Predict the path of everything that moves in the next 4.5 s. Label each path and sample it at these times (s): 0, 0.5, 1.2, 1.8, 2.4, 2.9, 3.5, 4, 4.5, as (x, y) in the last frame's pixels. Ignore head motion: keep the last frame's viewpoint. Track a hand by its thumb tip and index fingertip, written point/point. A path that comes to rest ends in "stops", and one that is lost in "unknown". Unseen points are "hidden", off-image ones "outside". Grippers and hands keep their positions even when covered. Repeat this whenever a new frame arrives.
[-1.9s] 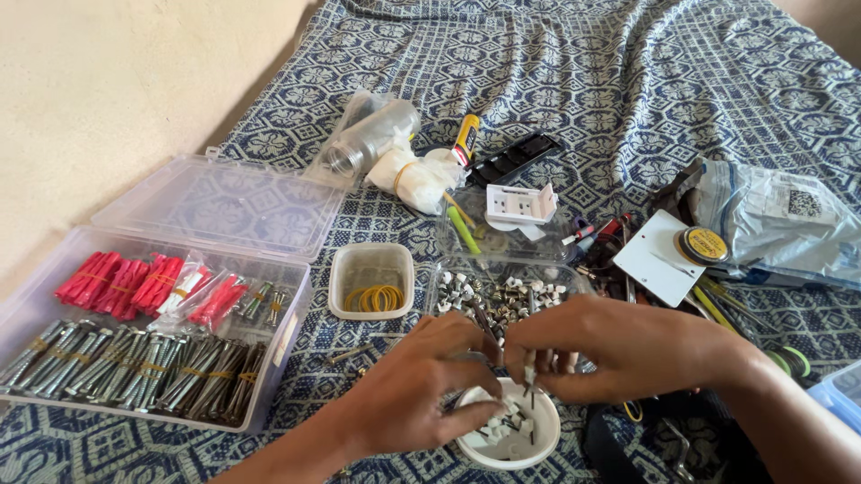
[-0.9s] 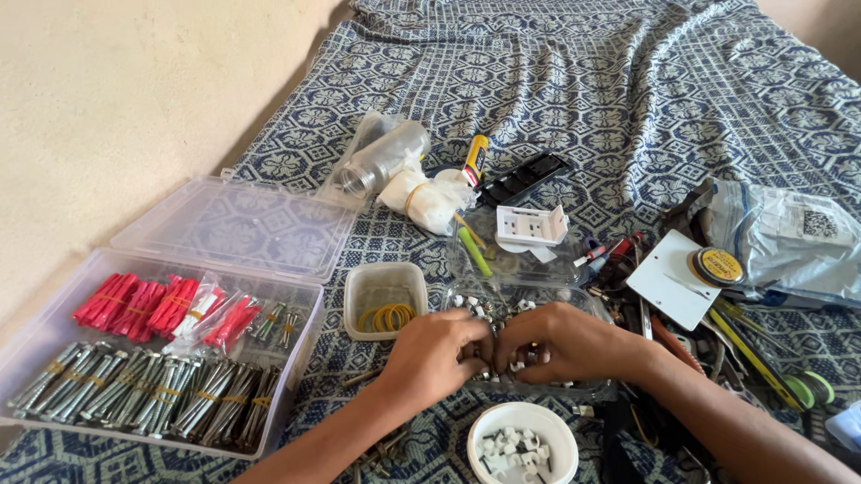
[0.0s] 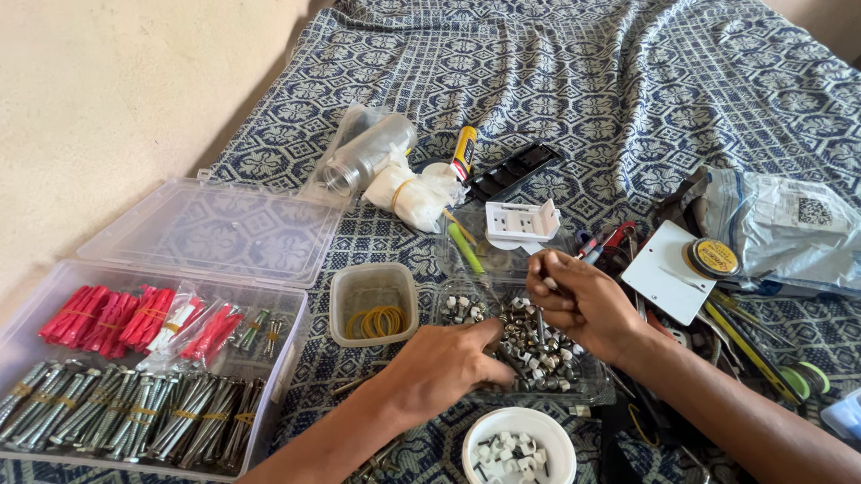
handful of white cable clips: (549, 282) (535, 335) hidden hidden hidden (541, 317) hidden hidden hidden
left hand: (497, 363)/(502, 380) (476, 351)/(485, 329) (476, 325)/(463, 318) (477, 332)/(462, 327) (463, 347)/(490, 331) (473, 371)/(487, 365) (454, 363)/(468, 349) (451, 364)/(459, 360) (462, 353)/(466, 355)
right hand: (553, 255)/(538, 275) (528, 355)/(514, 348) (505, 386)/(493, 359) (504, 390)/(494, 362) (512, 372)/(506, 349) (536, 283)/(530, 316) (501, 340)/(493, 326) (500, 361)/(495, 339) (499, 373)/(499, 347)

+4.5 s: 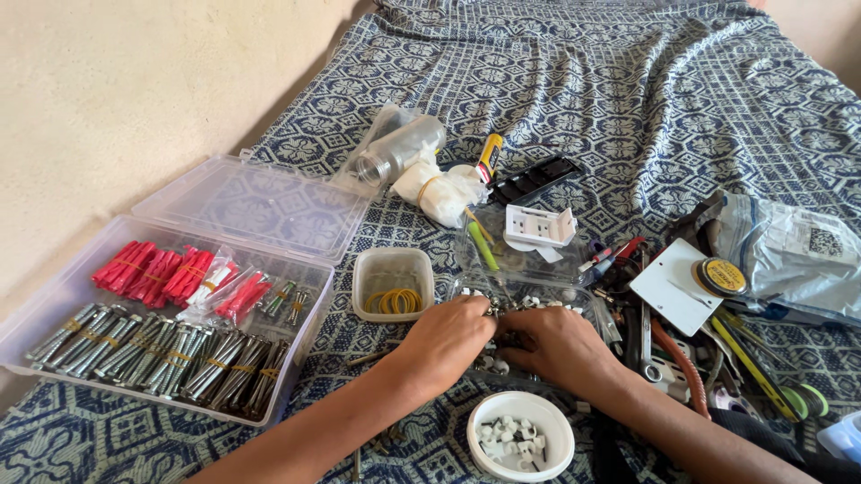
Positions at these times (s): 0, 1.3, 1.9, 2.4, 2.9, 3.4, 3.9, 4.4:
left hand: (471, 335)/(475, 337) (517, 440)/(538, 438) (467, 339)/(472, 339) (469, 340)/(470, 342) (474, 342)/(476, 346) (477, 341)/(478, 343) (521, 322)/(511, 304) (479, 269)/(475, 275)
right hand: (504, 356)/(506, 333) (505, 357)/(494, 339) (503, 360)/(490, 332) (503, 339)/(507, 323) (512, 366)/(507, 351) (507, 344)/(513, 330) (544, 276)/(510, 319) (549, 293)/(519, 315)

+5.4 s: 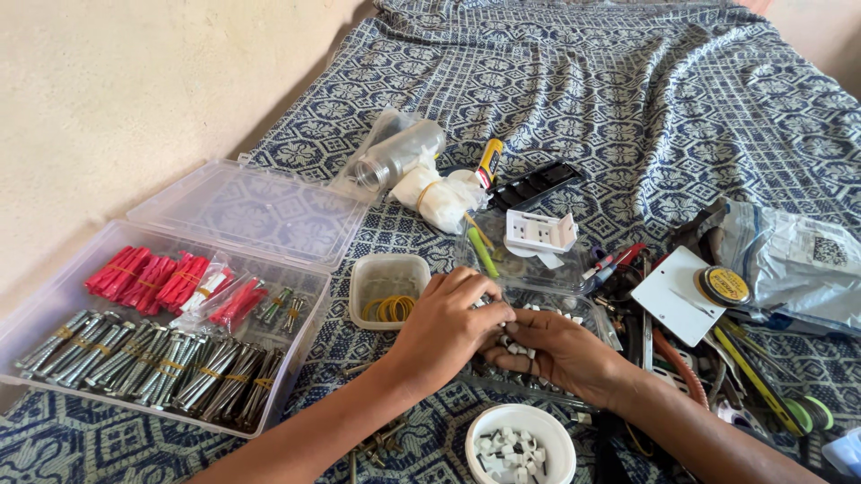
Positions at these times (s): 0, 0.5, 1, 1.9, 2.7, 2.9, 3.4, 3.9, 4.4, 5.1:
handful of white cable clips: (518, 347) (525, 344) (526, 343) (532, 338) (574, 303) (567, 359) hidden hidden hidden hidden
left hand: (491, 329)/(505, 316) (498, 323)/(507, 304) (500, 319)/(506, 306) (504, 325)/(501, 306) (476, 338)/(492, 331) (477, 356)/(479, 348) (463, 343)/(468, 343) (455, 321)/(463, 308) (460, 326)/(462, 326) (484, 397)/(496, 397)
right hand: (515, 321)/(487, 326) (516, 317)/(493, 318) (518, 315)/(498, 314) (521, 309)/(516, 327) (581, 298)/(566, 307) (573, 326)/(560, 341) (557, 349)/(530, 379) (493, 332)/(488, 318) (480, 348)/(475, 325) (489, 336)/(490, 321)

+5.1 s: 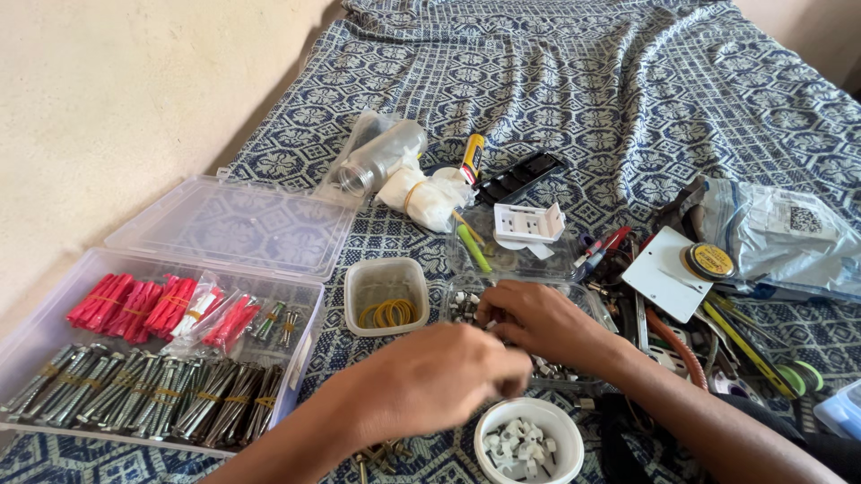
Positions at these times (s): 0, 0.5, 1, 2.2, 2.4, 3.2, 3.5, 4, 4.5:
white cable clip with nail: hidden hidden hidden hidden hidden (516, 350) (533, 320) hidden hidden
left hand: (494, 397)/(506, 396) (462, 348)/(465, 349) (448, 362)/(453, 358) (470, 361)/(471, 353) (462, 342)/(476, 332) (456, 317)/(473, 298) (458, 324)/(474, 295) (474, 335)/(492, 310) (489, 352)/(509, 321)
right hand: (492, 332)/(491, 318) (530, 335)/(517, 323) (498, 337)/(487, 325) (494, 301)/(499, 285) (503, 305)/(495, 295) (495, 363)/(489, 342) (528, 329)/(528, 313) (535, 363)/(532, 347) (549, 363)/(525, 348)

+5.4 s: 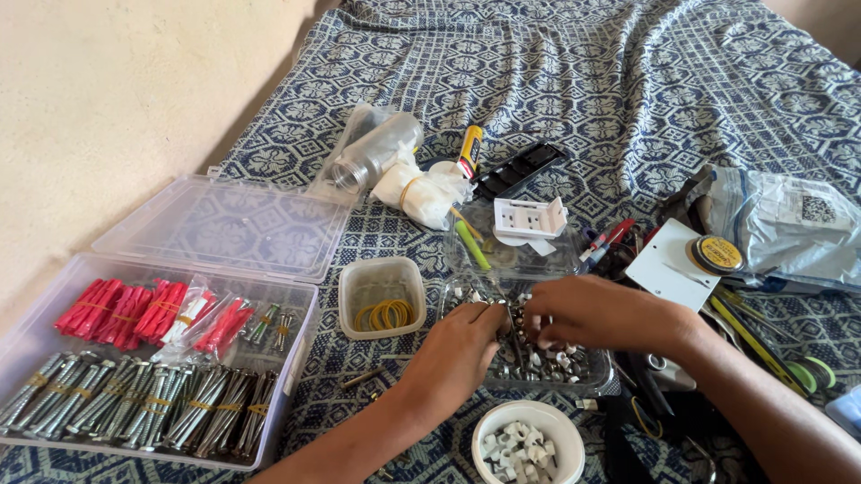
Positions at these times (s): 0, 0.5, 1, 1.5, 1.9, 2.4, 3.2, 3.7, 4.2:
left hand: (492, 348)/(501, 326) (494, 345)/(502, 323) (496, 342)/(499, 334) (509, 369)/(525, 357) (506, 371)/(521, 360) (502, 374)/(519, 368) (471, 371)/(476, 375) (454, 362)/(477, 348) (457, 338)/(478, 295)
right hand: (541, 340)/(531, 334) (559, 346)/(544, 336) (562, 351)/(543, 344) (567, 360)/(552, 354) (560, 350)/(551, 342) (552, 361)/(547, 356) (531, 342)/(530, 333) (513, 319)/(515, 306) (488, 339)/(481, 322)

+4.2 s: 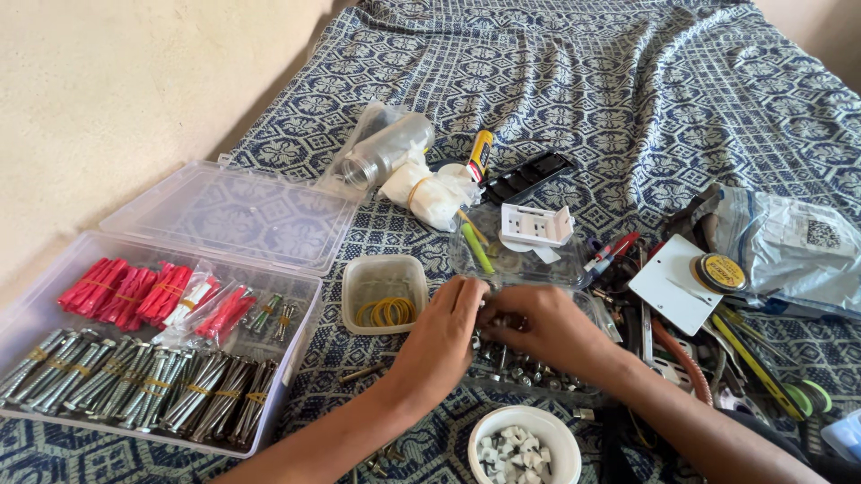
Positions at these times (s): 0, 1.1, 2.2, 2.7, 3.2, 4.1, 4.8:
white cable clip with nail: hidden hidden (562, 328) (564, 298) (521, 423) hidden hidden
left hand: (459, 334)/(483, 292) (465, 321)/(480, 283) (476, 330)/(488, 309) (480, 330)/(487, 312) (481, 327)/(485, 312) (481, 339)/(492, 316) (470, 342)/(494, 315)
right hand: (489, 337)/(484, 319) (522, 427)/(497, 400) (552, 338)/(529, 304) (574, 312)/(550, 290) (545, 425)/(512, 408) (564, 341)/(561, 321) (533, 307)/(519, 293)

